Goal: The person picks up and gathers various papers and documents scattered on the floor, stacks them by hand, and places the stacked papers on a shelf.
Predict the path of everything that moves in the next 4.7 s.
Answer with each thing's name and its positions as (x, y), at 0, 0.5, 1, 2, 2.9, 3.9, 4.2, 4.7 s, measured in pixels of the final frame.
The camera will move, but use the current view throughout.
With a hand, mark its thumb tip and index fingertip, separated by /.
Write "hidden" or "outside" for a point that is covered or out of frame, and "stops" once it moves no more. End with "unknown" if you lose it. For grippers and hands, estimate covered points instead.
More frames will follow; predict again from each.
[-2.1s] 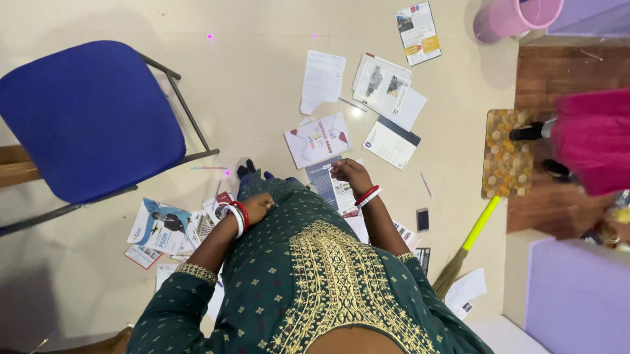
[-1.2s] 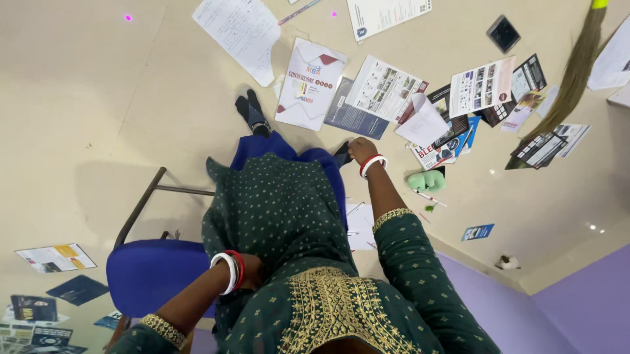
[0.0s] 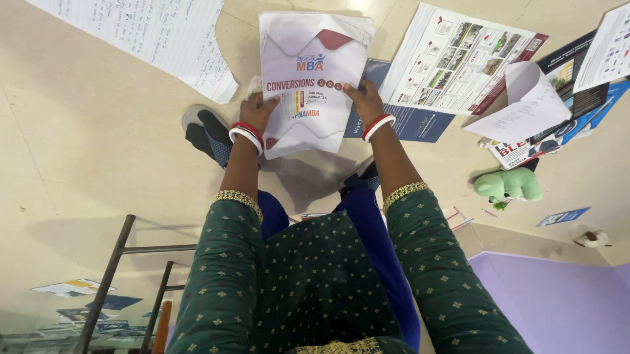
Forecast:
MBA Conversions paper stack: (311, 84) (326, 121) (341, 151) (316, 83) (316, 86) hidden hidden hidden
white brochure stack with maroon header: (461, 62) (461, 62) (461, 62) (433, 86) (447, 85) (331, 79) (335, 104) (369, 244)
left hand: (276, 100)/(270, 97) (310, 141)/(309, 133) (332, 170)/(331, 160) (281, 99)/(273, 99) (283, 100)/(270, 101) (287, 98)/(271, 104) (313, 126)/(308, 115) (328, 249)/(323, 222)
right hand: (346, 88)/(354, 86) (364, 114)/(363, 112) (377, 143)/(368, 132) (432, 81)/(442, 98) (451, 87)/(470, 87) (352, 117)/(366, 98) (347, 131)/(373, 109) (389, 241)/(406, 217)

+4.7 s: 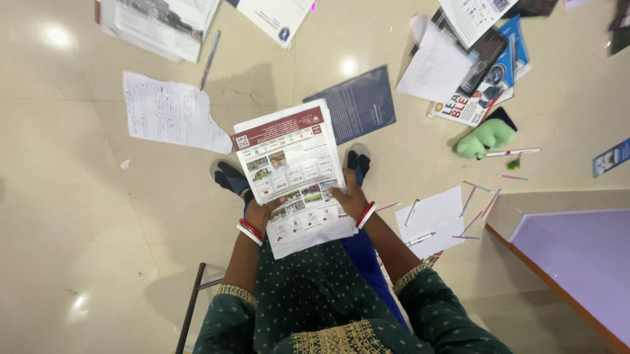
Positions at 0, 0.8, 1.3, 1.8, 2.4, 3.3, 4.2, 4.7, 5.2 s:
white brochure stack with maroon header: (292, 179) outside outside outside outside outside outside outside outside
left hand: (284, 200)/(281, 188) outside/(417, 347) outside outside outside outside outside outside outside
right hand: (332, 189)/(339, 171) outside outside outside outside outside outside outside outside

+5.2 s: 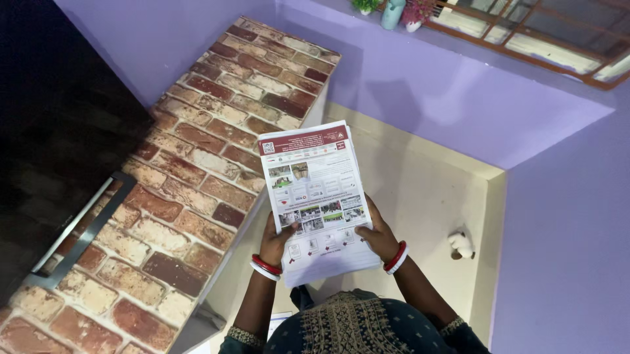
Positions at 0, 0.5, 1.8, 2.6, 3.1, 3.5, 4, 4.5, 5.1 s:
white brochure stack with maroon header: (317, 201) (307, 155) (288, 40) (285, 38) (287, 37) (286, 38) (286, 36) (287, 41) (282, 46)
left hand: (297, 227)/(290, 208) (294, 190)/(288, 175) (306, 88)/(277, 84) (309, 89)/(277, 86) (314, 89)/(278, 82) (311, 90)/(281, 81) (307, 80)/(279, 81) (261, 69)/(247, 68) (237, 64)/(235, 65)
right hand: (358, 230)/(362, 194) (345, 189)/(340, 157) (313, 61)/(303, 53) (315, 60)/(308, 46) (322, 57)/(316, 48) (317, 57)/(311, 48) (321, 58)/(314, 52) (324, 57)/(320, 50) (322, 54)/(319, 48)

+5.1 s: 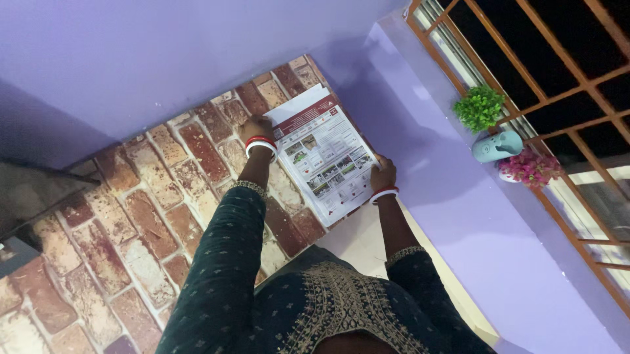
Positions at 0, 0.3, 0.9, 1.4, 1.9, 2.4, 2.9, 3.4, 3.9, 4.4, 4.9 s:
white brochure stack with maroon header: (320, 155) (319, 154) (316, 154) (322, 159) (324, 158) (324, 159) (321, 167) (318, 212) hidden hidden hidden
left hand: (266, 121)/(264, 118) (260, 120)/(258, 120) (256, 123)/(254, 124) (270, 212)/(262, 194) (319, 215)/(301, 194) (317, 216)/(302, 193) (313, 213)/(298, 192) (253, 344)/(247, 328) outside outside outside
right hand: (374, 163)/(375, 153) (372, 161)/(374, 150) (366, 161)/(370, 150) (367, 160)/(367, 151) (368, 158)/(371, 149) (364, 163)/(369, 155) (361, 169)/(370, 153) (268, 306)/(261, 301) outside outside outside

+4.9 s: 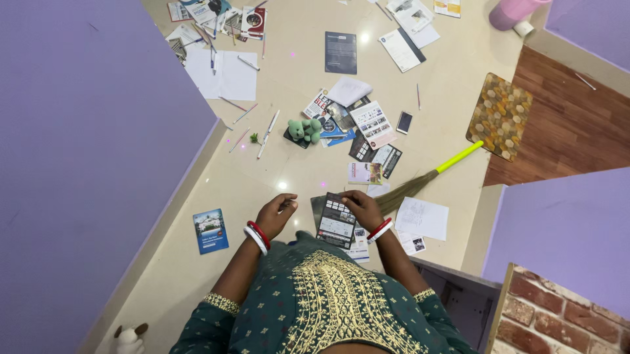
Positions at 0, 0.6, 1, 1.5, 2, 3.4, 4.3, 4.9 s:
left hand: (295, 205)/(295, 197) (268, 153)/(269, 150) (225, 67)/(227, 64) (235, 52)/(239, 53) outside outside outside outside
right hand: (344, 200)/(343, 196) (307, 157)/(304, 156) (266, 83)/(264, 85) (272, 60)/(269, 64) outside outside outside outside

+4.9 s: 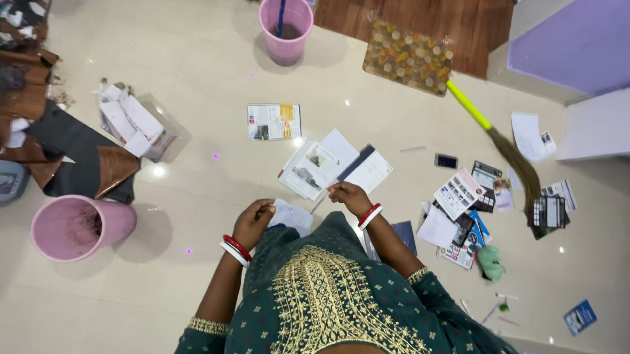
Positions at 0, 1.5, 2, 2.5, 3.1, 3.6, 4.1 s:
paper stack with building photos: (310, 169) (310, 169) (310, 169) (315, 170) (307, 177) (312, 185) (387, 145)
left hand: (273, 213)/(273, 205) (292, 175)/(290, 176) (287, 172)/(284, 174) (293, 168)/(287, 162) (302, 177)/(300, 177) (305, 178)/(306, 179) (366, 129)/(372, 121)
right hand: (333, 190)/(330, 190) (353, 184)/(351, 186) (333, 177)/(331, 180) (327, 186)/(335, 188) (315, 188)/(322, 188) (328, 194)/(325, 193) (409, 164)/(411, 154)

